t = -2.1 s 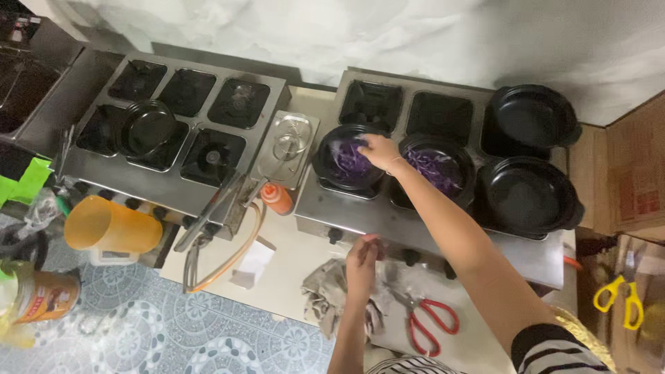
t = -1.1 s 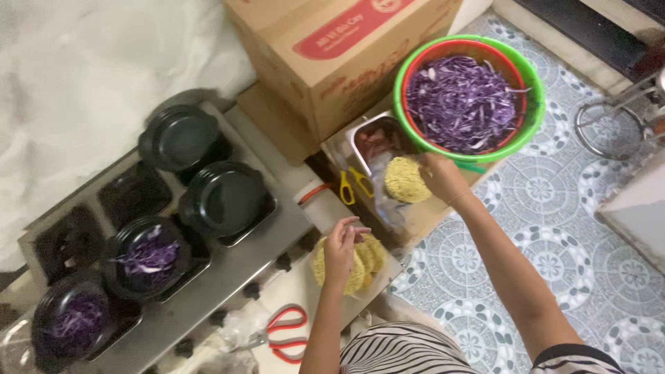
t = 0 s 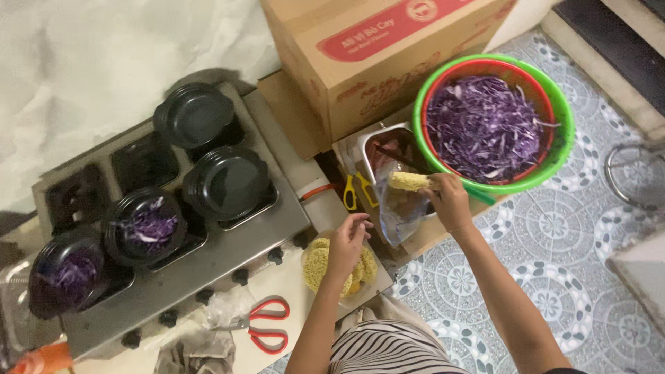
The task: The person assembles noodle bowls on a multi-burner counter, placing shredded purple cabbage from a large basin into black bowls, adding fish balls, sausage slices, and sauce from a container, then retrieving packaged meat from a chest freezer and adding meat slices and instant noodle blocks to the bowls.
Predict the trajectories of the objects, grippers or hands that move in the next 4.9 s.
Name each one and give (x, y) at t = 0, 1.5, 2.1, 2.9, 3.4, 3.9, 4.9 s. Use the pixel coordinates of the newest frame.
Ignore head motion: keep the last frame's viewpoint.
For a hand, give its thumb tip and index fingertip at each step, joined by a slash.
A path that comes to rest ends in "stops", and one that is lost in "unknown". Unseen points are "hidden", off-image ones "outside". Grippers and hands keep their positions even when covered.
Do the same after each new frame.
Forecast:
instant noodle block, broken to a half: (409, 182) (41, 282) (59, 247) (158, 209) (223, 259) (414, 231) (411, 197)
half piece of instant noodles: hidden hidden (57, 266) (70, 266) (67, 283) stops
whole round instant noodle block: (320, 264) (320, 264) (320, 264) (320, 264) (320, 264) (324, 280) (281, 268)
left hand: (363, 225)/(367, 218) (40, 286)/(37, 278) (58, 267)/(55, 266) (74, 272)/(72, 269) (174, 290)/(183, 291) (291, 274)/(298, 266) (271, 267)/(250, 259)
right hand: (424, 191)/(433, 178) (47, 282)/(59, 258) (68, 259)/(83, 239) (165, 203)/(172, 194) (237, 256)/(240, 244) (421, 240)/(433, 231) (322, 263)/(316, 256)

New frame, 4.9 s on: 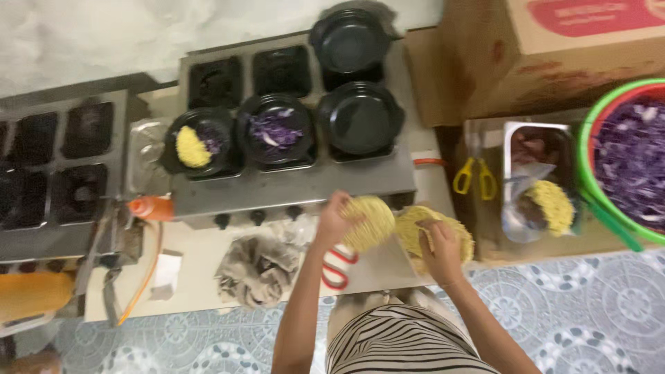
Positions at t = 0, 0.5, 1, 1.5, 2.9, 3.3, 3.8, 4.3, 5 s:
instant noodle block, broken to a half: (554, 206) (554, 206) (554, 206) (554, 206) (554, 206) (554, 206) (554, 206) (554, 206) (607, 187)
half piece of instant noodles: (191, 148) (191, 148) (191, 148) (191, 148) (193, 144) (323, 178) (600, 218) (648, 194) (648, 194)
whole round instant noodle block: (367, 222) (267, 134) (265, 137) (268, 125) (310, 193) (332, 210) (569, 215) (629, 198) (629, 198)
plastic bag of fish balls: (527, 210) (527, 210) (527, 210) (533, 201) (518, 217) (518, 217) (518, 217) (511, 218) (527, 211)
left hand: (367, 217)/(349, 201) (256, 124)/(246, 111) (270, 153)/(265, 139) (280, 143)/(264, 133) (204, 158)/(193, 159) (299, 203)/(296, 182) (499, 213)/(506, 196) (492, 209)/(473, 216) (491, 200)/(475, 209)
right hand: (421, 235)/(419, 225) (367, 255)/(367, 246) (479, 245)/(497, 233) (530, 219)/(546, 204) (322, 196)/(328, 191) (348, 218)/(350, 212) (603, 241)/(596, 229) (615, 227)/(662, 221) (592, 209)/(607, 196)

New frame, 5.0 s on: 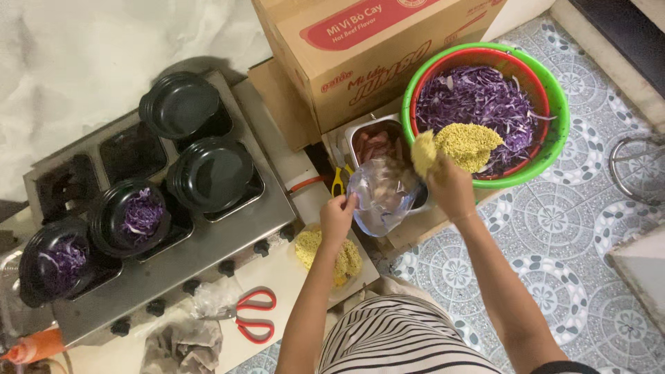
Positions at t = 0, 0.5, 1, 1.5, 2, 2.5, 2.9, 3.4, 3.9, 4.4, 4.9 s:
instant noodle block, broken to a half: (424, 153) (398, 186) (398, 186) (398, 186) (398, 186) (398, 186) (398, 186) (398, 186) (390, 179) (452, 122) (439, 146)
plastic bag of fish balls: (382, 194) (381, 199) (381, 195) (381, 195) (381, 195) (381, 195) (381, 195) (381, 195) (385, 191) (391, 182) (391, 186)
knife with green handle: (446, 185) (446, 185) (446, 185) (446, 185) (446, 185) (446, 185) (446, 185) (446, 185) (446, 185) (446, 185) (432, 161)
handful of shredded purple cabbage: hidden hidden (472, 84) (474, 49) (198, 157) (200, 177) (210, 173) stops
left hand: (355, 195)/(349, 207) (355, 202)/(355, 204) (343, 207)/(343, 202) (319, 204)/(319, 200) (221, 252)/(225, 246) (209, 270)/(214, 264) (218, 270)/(223, 264) (282, 243)/(289, 240) (372, 195)/(368, 198) (364, 179)/(357, 188) (346, 179)/(352, 192)
right hand: (429, 172)/(436, 157) (427, 153)/(431, 144) (449, 108)/(450, 89) (464, 52)/(472, 43) (200, 146)/(197, 135) (209, 166)/(212, 161) (237, 175)/(225, 167) (324, 213)/(327, 207) (407, 209)/(409, 195) (469, 140)/(469, 122) (443, 183)/(447, 176)

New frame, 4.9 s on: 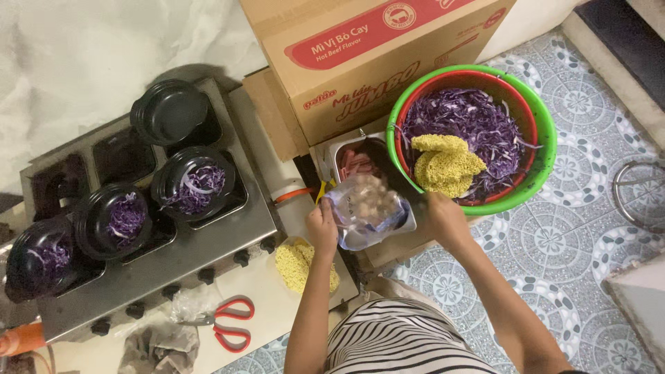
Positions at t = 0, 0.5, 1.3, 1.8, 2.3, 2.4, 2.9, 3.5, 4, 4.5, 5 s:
plastic bag of fish balls: (368, 209) (349, 234) (191, 334) (169, 318) (171, 312) (176, 312) (176, 318) (155, 329) (151, 320) (141, 316) (159, 315)
knife with green handle: (414, 185) (479, 141) (426, 173) hidden hidden hidden hidden hidden hidden hidden hidden
handful of fish balls: hidden hidden hidden hidden hidden hidden hidden (164, 294) (67, 240) (62, 230) (107, 212)
left hand: (326, 198)/(333, 210) (315, 205)/(324, 219) (180, 311)/(191, 315) (169, 313)/(177, 323) (168, 310)/(174, 324) (171, 309)/(176, 322) (169, 307)/(175, 317) (149, 306)/(157, 310) (145, 297)/(154, 304) (138, 295)/(148, 302) (155, 291)/(162, 301)
right hand: (425, 207)/(429, 200) (482, 167)/(487, 160) (236, 313)/(233, 306) (210, 322)/(209, 315) (195, 315)/(194, 311) (195, 317)/(193, 313) (192, 317)/(192, 310) (164, 311)/(166, 305) (46, 251)/(59, 247) (31, 240)/(53, 235) (90, 216)/(85, 210)

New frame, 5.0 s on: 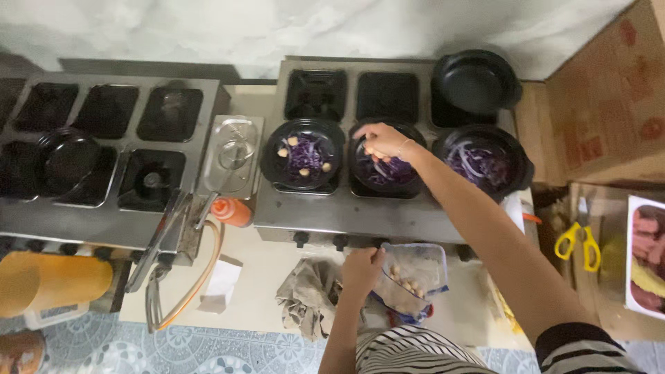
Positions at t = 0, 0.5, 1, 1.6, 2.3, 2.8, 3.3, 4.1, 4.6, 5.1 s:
instant noodle block, broken to a half: (646, 278) (646, 278) (646, 278) (646, 278) (646, 278) (646, 278) (646, 278) (646, 278) (646, 278) (643, 292)
plastic bag of fish balls: (407, 282) (411, 287) (410, 291) (413, 295) (416, 286) (419, 289) (421, 297) outside outside outside
handful of fish balls: (376, 154) (400, 169) (389, 181) stops
left hand: (383, 249)/(377, 261) (389, 253)/(382, 263) (392, 254)/(385, 263) (415, 280)/(406, 285) (409, 246)/(403, 248) (408, 246)/(404, 254) (414, 259)/(406, 264) outside outside (635, 283)/(634, 279)
right hand: (363, 149)/(352, 139) (395, 158)/(385, 150) (403, 290)/(397, 292) (375, 290)/(369, 292) (471, 189)/(472, 163) (485, 171)/(479, 155) (424, 263)/(424, 269) (663, 373)/outside outside outside

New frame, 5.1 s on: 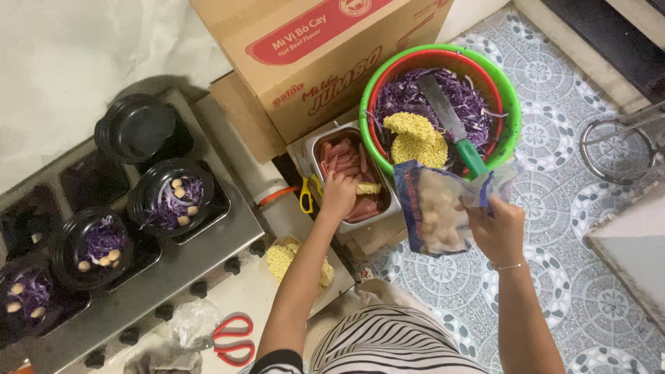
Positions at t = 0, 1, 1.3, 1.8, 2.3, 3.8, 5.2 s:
instant noodle block, broken to a half: (366, 188) (390, 105) (390, 105) (390, 105) (390, 105) hidden hidden
plastic bag of fish balls: (442, 210) (392, 196) (395, 208) (401, 220) (395, 203) hidden hidden
handful of pink sausage slices: hidden (338, 150) (340, 155) (340, 157) (334, 158) (19, 283) outside
left hand: (356, 186)/(355, 182) (343, 159)/(343, 137) (354, 164)/(352, 156) (352, 168)/(353, 160) (337, 157)/(332, 148) (3, 292)/outside outside
right hand: (468, 205)/(465, 201) (422, 208)/(422, 200) (420, 211)/(423, 205) (430, 229)/(432, 215) (416, 192)/(421, 195) (15, 266)/(22, 263) (21, 255)/(23, 252)

